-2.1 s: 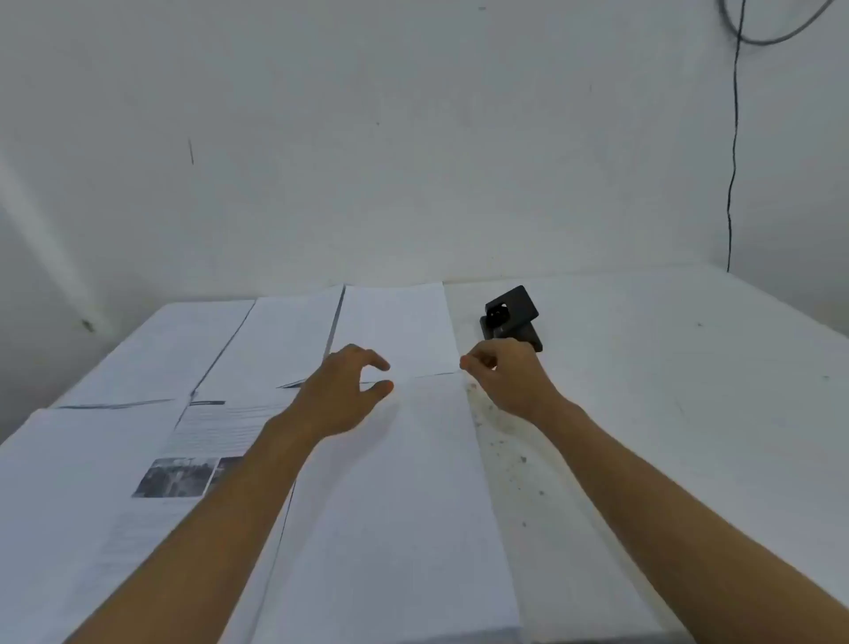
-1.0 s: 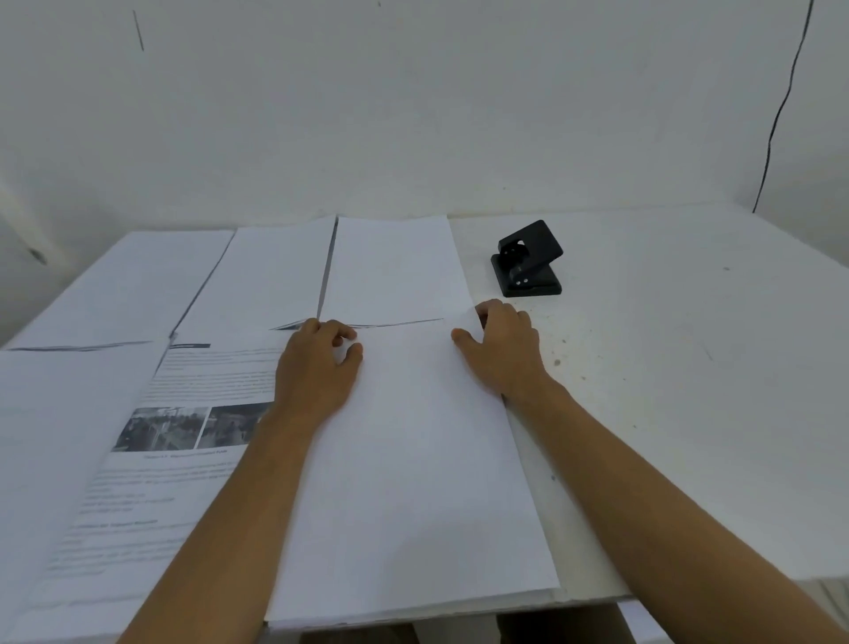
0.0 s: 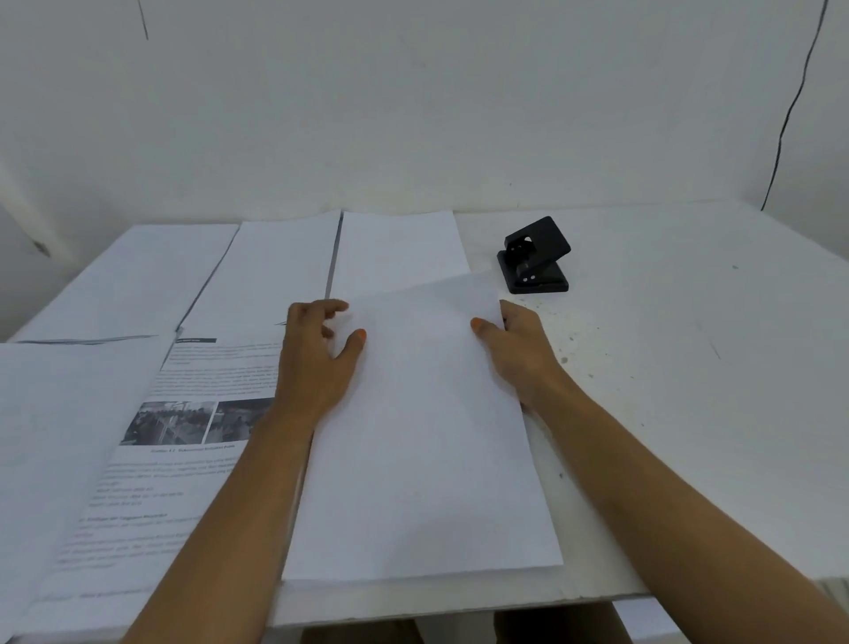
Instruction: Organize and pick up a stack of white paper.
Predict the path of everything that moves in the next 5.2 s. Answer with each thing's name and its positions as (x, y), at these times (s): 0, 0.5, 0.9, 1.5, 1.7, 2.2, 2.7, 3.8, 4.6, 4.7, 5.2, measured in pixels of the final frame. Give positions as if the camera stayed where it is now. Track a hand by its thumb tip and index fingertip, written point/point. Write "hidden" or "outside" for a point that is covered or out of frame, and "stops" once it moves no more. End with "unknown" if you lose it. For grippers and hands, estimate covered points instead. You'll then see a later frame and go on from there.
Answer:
stack of white paper: (419, 414) (420, 392) (398, 383) (392, 360) (390, 347) (429, 309) (475, 124) (452, 196) (444, 199) (443, 188) (445, 133)
left hand: (360, 332)/(346, 306) (357, 322)/(329, 356) (348, 306)/(328, 341) (322, 300)/(317, 334) (333, 312)/(341, 310) (358, 280)/(355, 269) (377, 178)/(379, 159) (380, 234)/(387, 218) (382, 222)/(375, 204) (373, 210)/(376, 202) (353, 168)/(363, 203)
right hand: (477, 318)/(469, 312) (498, 308)/(494, 296) (478, 319)/(475, 300) (464, 328)/(469, 303) (458, 323)/(463, 300) (479, 286)/(480, 264) (505, 161)/(510, 137) (505, 214)/(494, 209) (486, 207)/(487, 207) (489, 204)/(487, 202) (504, 169)/(496, 170)

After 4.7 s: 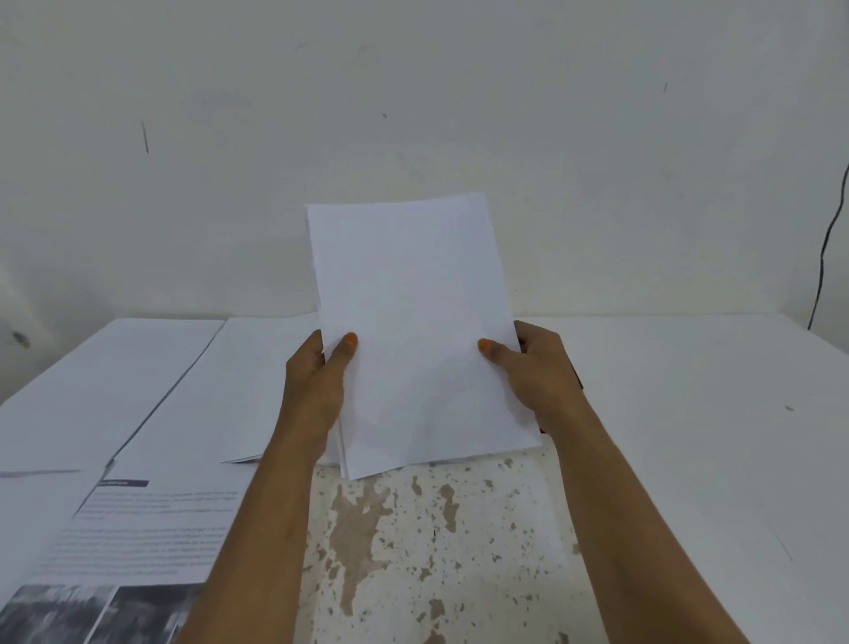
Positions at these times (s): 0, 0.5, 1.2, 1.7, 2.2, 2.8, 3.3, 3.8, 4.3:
stack of white paper: (418, 335) (416, 289) (434, 291) (483, 275) (416, 287) (390, 304) (404, 246) (401, 298) (404, 320)
left hand: (348, 335)/(353, 326) (321, 298)/(333, 334) (289, 305)/(324, 317) (317, 312)/(301, 336) (335, 344)/(331, 324) (291, 336)/(283, 311) (306, 300)/(301, 278) (319, 315)/(310, 295) (308, 318)/(283, 304)
right hand: (484, 333)/(482, 329) (499, 301)/(490, 301) (529, 272)/(515, 309) (549, 298)/(545, 290) (480, 336)/(495, 304) (519, 296)/(515, 308) (492, 331)/(476, 306) (497, 314)/(475, 293) (493, 312)/(494, 289)

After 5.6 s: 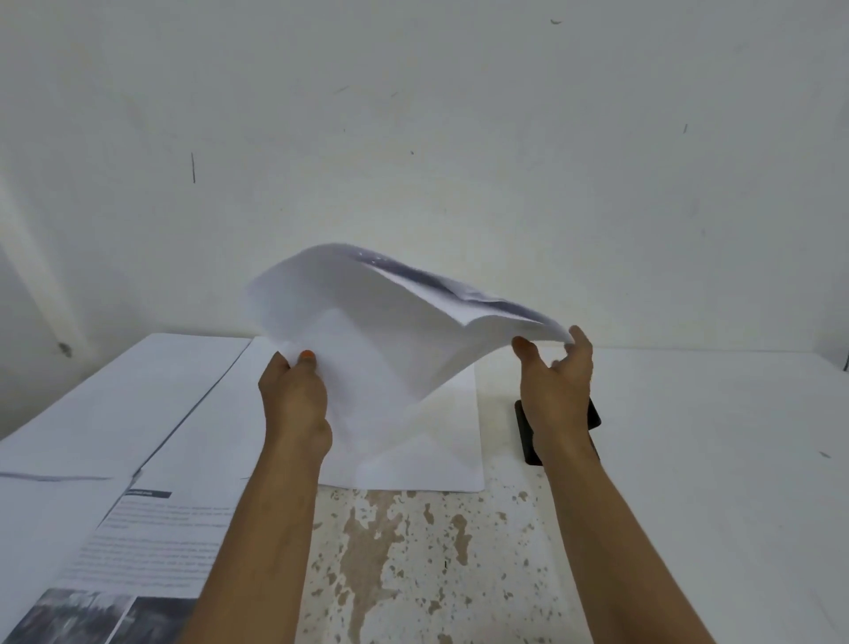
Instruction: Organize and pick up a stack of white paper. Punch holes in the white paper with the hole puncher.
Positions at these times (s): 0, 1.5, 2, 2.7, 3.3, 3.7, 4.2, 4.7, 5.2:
stack of white paper: (398, 325) (449, 302) (449, 334) (454, 392) (449, 434) (441, 439) (443, 426) (438, 457) (425, 522)
black hole puncher: (544, 428) (544, 428) (544, 428) (544, 428) (544, 428) (606, 441) (608, 447) (626, 504) (634, 594)
left hand: (310, 353)/(321, 341) (373, 335)/(380, 307) (357, 348)/(372, 325) (374, 380)/(388, 351) (379, 414)/(391, 397) (376, 409)/(384, 389) (377, 400)/(384, 377) (371, 429)/(377, 407) (344, 499)/(354, 475)
right hand: (520, 335)/(570, 321) (514, 310)/(502, 304) (529, 329)/(517, 335) (524, 366)/(515, 349) (601, 370)/(593, 359) (577, 385)/(571, 397) (576, 397)/(567, 408) (593, 425)/(582, 440) (604, 471)/(588, 491)

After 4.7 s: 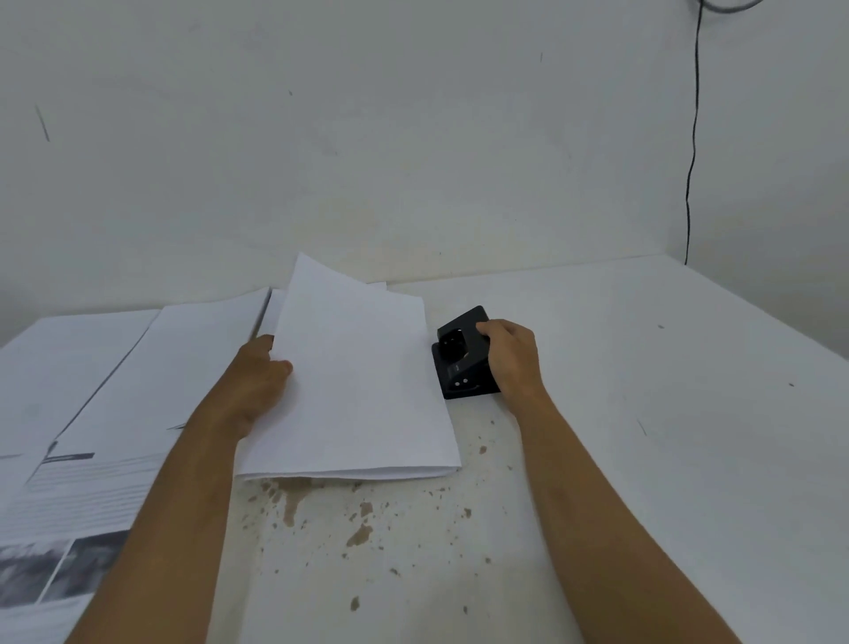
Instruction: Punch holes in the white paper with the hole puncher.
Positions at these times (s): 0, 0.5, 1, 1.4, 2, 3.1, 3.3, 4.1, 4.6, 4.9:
stack of white paper: (356, 378) (348, 431) (345, 433) (355, 442) (372, 449) (371, 463) stops
black hole puncher: (466, 355) (471, 398) (472, 413) (472, 413) (475, 418) (478, 428) stops
left hand: (287, 362)/(292, 343) (269, 424)/(277, 404) (266, 446)/(275, 422) (271, 446)/(278, 417) (286, 454)/(296, 421) (289, 459)/(302, 425) stops
right hand: (481, 327)/(473, 340) (487, 359)/(475, 377) (492, 374)/(486, 402) (491, 374)/(484, 398) (487, 382)/(476, 376) (428, 336)/(436, 326) (413, 362)/(436, 373) (422, 375)/(448, 363) (435, 367)/(454, 355) (433, 364)/(447, 373)

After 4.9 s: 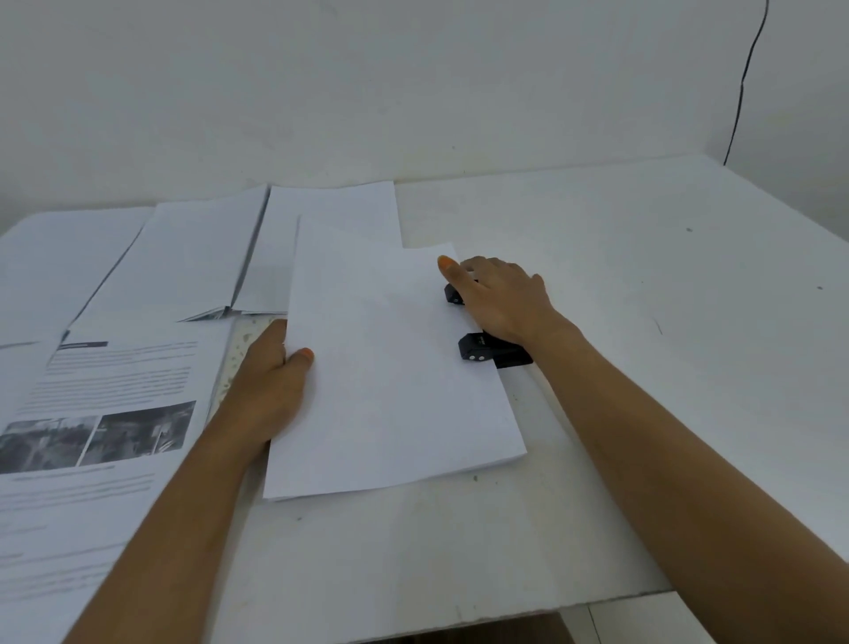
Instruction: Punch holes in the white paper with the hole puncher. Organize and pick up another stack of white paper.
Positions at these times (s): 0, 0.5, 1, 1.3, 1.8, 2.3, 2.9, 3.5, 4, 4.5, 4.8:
stack of white paper: (385, 355) (382, 350) (354, 335) (325, 314) (271, 268) (307, 273) (412, 206) (515, 218) (514, 218) (505, 219) (505, 219)
left hand: (302, 348)/(312, 320) (301, 349)/(311, 318) (269, 338)/(265, 298) (247, 333)/(248, 301) (209, 327)/(207, 308) (244, 322)/(243, 299) (348, 228)/(348, 210) (419, 263)/(430, 264) (422, 269)/(435, 280) (416, 273)/(433, 288) (398, 267)/(409, 269)
right hand: (446, 258)/(459, 273) (440, 237)/(447, 252) (448, 230)/(457, 263) (445, 237)/(452, 260) (397, 226)/(408, 217) (412, 243)/(400, 239) (518, 240)/(510, 234) (582, 253)/(584, 251) (582, 237)/(603, 212) (584, 233)/(606, 217) (555, 194)/(545, 198)

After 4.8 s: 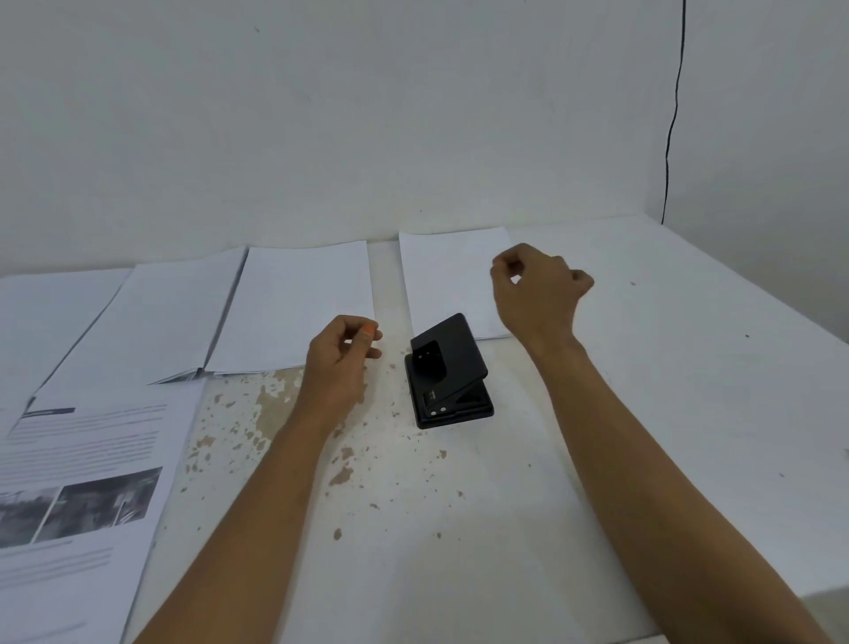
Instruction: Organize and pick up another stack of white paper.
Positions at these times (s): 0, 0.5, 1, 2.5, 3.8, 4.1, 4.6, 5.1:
stack of white paper: (299, 305) (299, 305) (299, 305) (302, 294) (270, 258) (283, 277) (275, 235) (270, 227)
left hand: (365, 327)/(376, 329) (301, 348)/(306, 343) (300, 361)/(298, 354) (289, 364)/(289, 350) (186, 288)/(208, 278) (186, 289)/(211, 282) (177, 258)/(202, 249) (152, 237)/(164, 219)
right hand: (506, 259)/(497, 263) (344, 293)/(343, 290) (337, 304)/(367, 300) (339, 324)/(389, 295) (341, 300)/(348, 267) (334, 298)/(329, 278) (318, 251)/(323, 233) (318, 232)/(339, 202)

